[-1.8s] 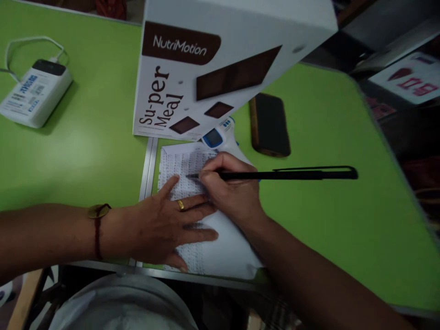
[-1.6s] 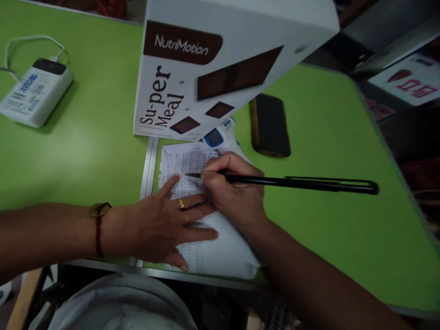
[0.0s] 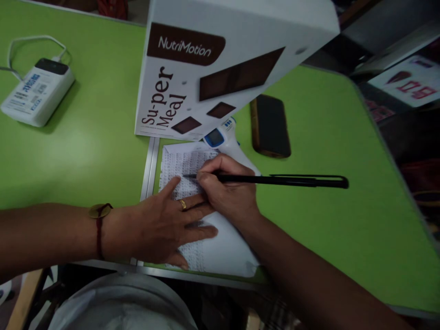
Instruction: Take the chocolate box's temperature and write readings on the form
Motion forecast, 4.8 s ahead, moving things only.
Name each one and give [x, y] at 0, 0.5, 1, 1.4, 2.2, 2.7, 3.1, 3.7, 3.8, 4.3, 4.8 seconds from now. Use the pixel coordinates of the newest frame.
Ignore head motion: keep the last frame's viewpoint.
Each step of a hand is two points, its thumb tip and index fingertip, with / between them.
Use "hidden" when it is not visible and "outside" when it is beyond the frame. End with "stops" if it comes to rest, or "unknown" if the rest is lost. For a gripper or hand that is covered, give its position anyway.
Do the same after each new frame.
black pen: [267, 180] [271, 177] [270, 176] [272, 174] [267, 179] [266, 180] [267, 179] [272, 175] [271, 177] [274, 172] [272, 174]

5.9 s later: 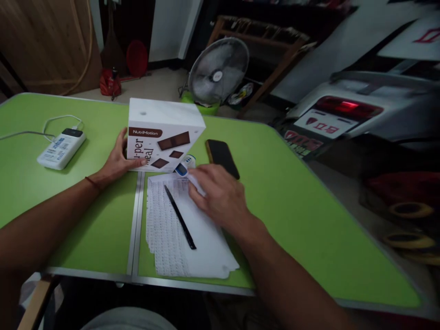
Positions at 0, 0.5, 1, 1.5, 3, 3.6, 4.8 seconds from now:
white NutriMotion chocolate box: [164, 135] [162, 133] [172, 154] [172, 154] [175, 151] [176, 152] [178, 144]
white and blue infrared thermometer: [190, 173] [203, 163] [233, 161] [195, 175] [190, 181] stops
left hand: [148, 161]/[134, 129] [148, 159]/[134, 141] [156, 171]/[147, 154] [159, 175]/[152, 157] [160, 179]/[153, 156] [160, 179]/[153, 156] [158, 174]/[146, 150]
right hand: [191, 182]/[184, 174] [199, 174]/[206, 162] [207, 179]/[203, 167] [179, 189]/[175, 187] [179, 194]/[174, 196] [178, 194]/[174, 195] [176, 196]/[176, 190]

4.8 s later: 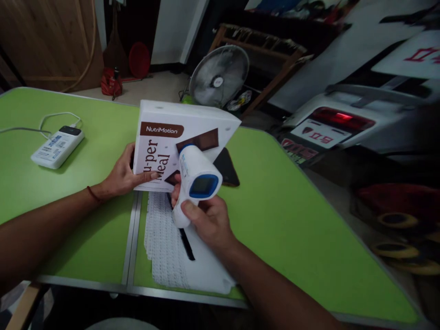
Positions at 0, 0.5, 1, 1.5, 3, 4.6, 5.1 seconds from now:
black pen: [184, 237] [184, 237] [184, 237] [184, 237] [207, 205] hidden hidden
white NutriMotion chocolate box: [180, 147] [158, 128] [165, 132] stops
white and blue infrared thermometer: [195, 183] [189, 174] [193, 175] [185, 177] stops
left hand: [158, 177]/[147, 151] [147, 160]/[136, 134] [155, 167]/[130, 128] [164, 213]/[164, 183] [154, 190]/[157, 186] unknown
right hand: [178, 201]/[177, 194] [181, 184]/[187, 181] [186, 184]/[194, 178] [181, 184]/[189, 169] [174, 197]/[174, 199] unknown

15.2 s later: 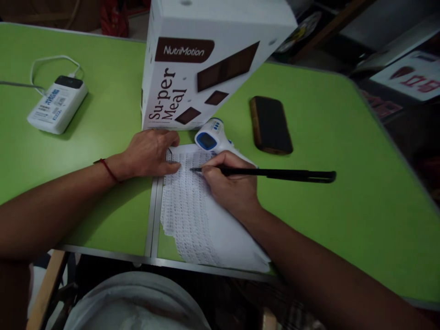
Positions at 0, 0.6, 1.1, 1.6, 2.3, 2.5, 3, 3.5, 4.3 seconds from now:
black pen: [264, 173] [259, 174] [258, 175] [260, 175] [262, 174] [263, 174] [263, 172] [267, 173] [197, 198]
left hand: [176, 164]/[173, 146] [177, 166]/[173, 146] [177, 167]/[173, 146] [177, 167]/[173, 146] [177, 167]/[174, 146] [178, 167]/[174, 146] [177, 167]/[173, 147] [176, 167]/[173, 147] [162, 105]/[130, 73]
right hand: [205, 168]/[207, 173] [202, 170]/[203, 175] [201, 172]/[202, 176] [202, 171]/[204, 176] [203, 171]/[206, 176] [203, 171]/[206, 176] [203, 170]/[207, 176] [207, 169]/[210, 175] [201, 167]/[185, 161]

